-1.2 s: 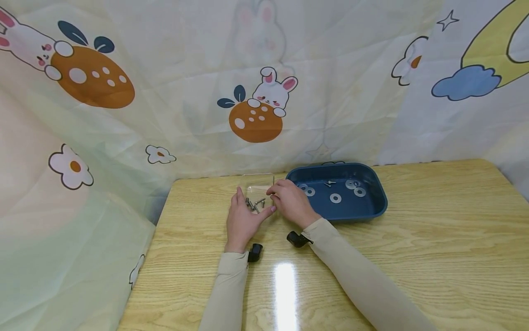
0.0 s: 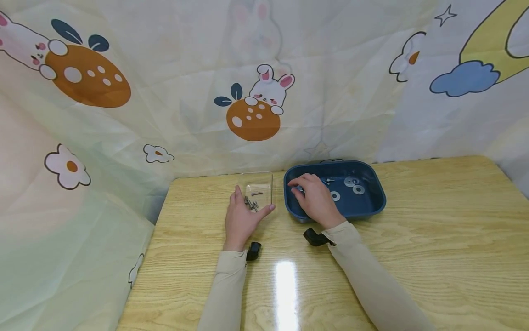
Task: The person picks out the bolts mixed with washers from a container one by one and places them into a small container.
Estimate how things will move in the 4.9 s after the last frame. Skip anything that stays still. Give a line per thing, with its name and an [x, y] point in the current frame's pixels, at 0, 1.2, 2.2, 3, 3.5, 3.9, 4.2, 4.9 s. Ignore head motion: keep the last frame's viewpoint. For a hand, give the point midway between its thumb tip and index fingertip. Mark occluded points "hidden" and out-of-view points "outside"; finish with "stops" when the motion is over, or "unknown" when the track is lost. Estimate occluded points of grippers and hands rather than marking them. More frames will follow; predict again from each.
small dark metal bolt: [331, 179] hidden hidden hidden [328, 194] [327, 192] [326, 188] [320, 185]
right hand: [292, 188] [317, 182] [325, 185] [332, 189] [334, 193] [332, 192] [330, 188] [323, 183]

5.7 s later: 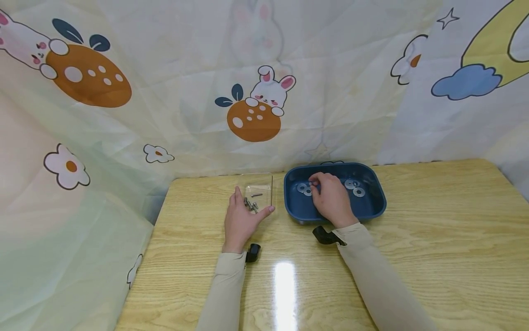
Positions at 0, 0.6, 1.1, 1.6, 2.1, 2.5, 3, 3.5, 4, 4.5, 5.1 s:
small dark metal bolt: [312, 186] [303, 187] [290, 188] [278, 192] [270, 194] [266, 194] [264, 194] [254, 206] [254, 206] [254, 206] hidden
right hand: [313, 184] [304, 186] [290, 189] [278, 193] [270, 194] [267, 194] [264, 196] [265, 195] [271, 193] [279, 191] [289, 189]

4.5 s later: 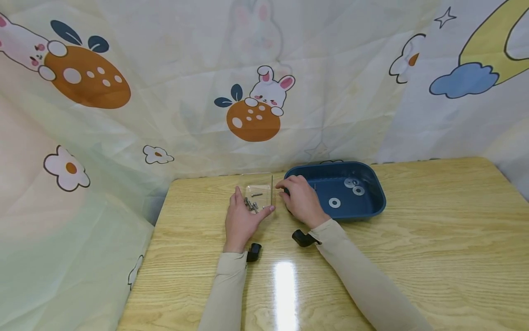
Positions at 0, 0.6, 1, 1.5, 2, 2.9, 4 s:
right hand: [279, 191] [289, 189] [296, 188] [306, 188] [314, 189] [318, 194] [321, 193]

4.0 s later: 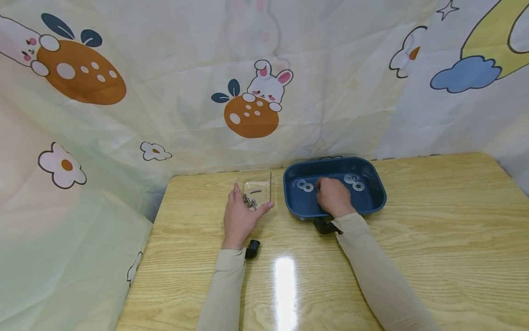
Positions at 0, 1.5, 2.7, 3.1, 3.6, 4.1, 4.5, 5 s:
small dark metal bolt: [317, 188] [310, 179] [287, 185] [278, 186] [271, 186] [267, 188] stops
right hand: [320, 190] [311, 179] [288, 186] [279, 187] [272, 187] [267, 190] stops

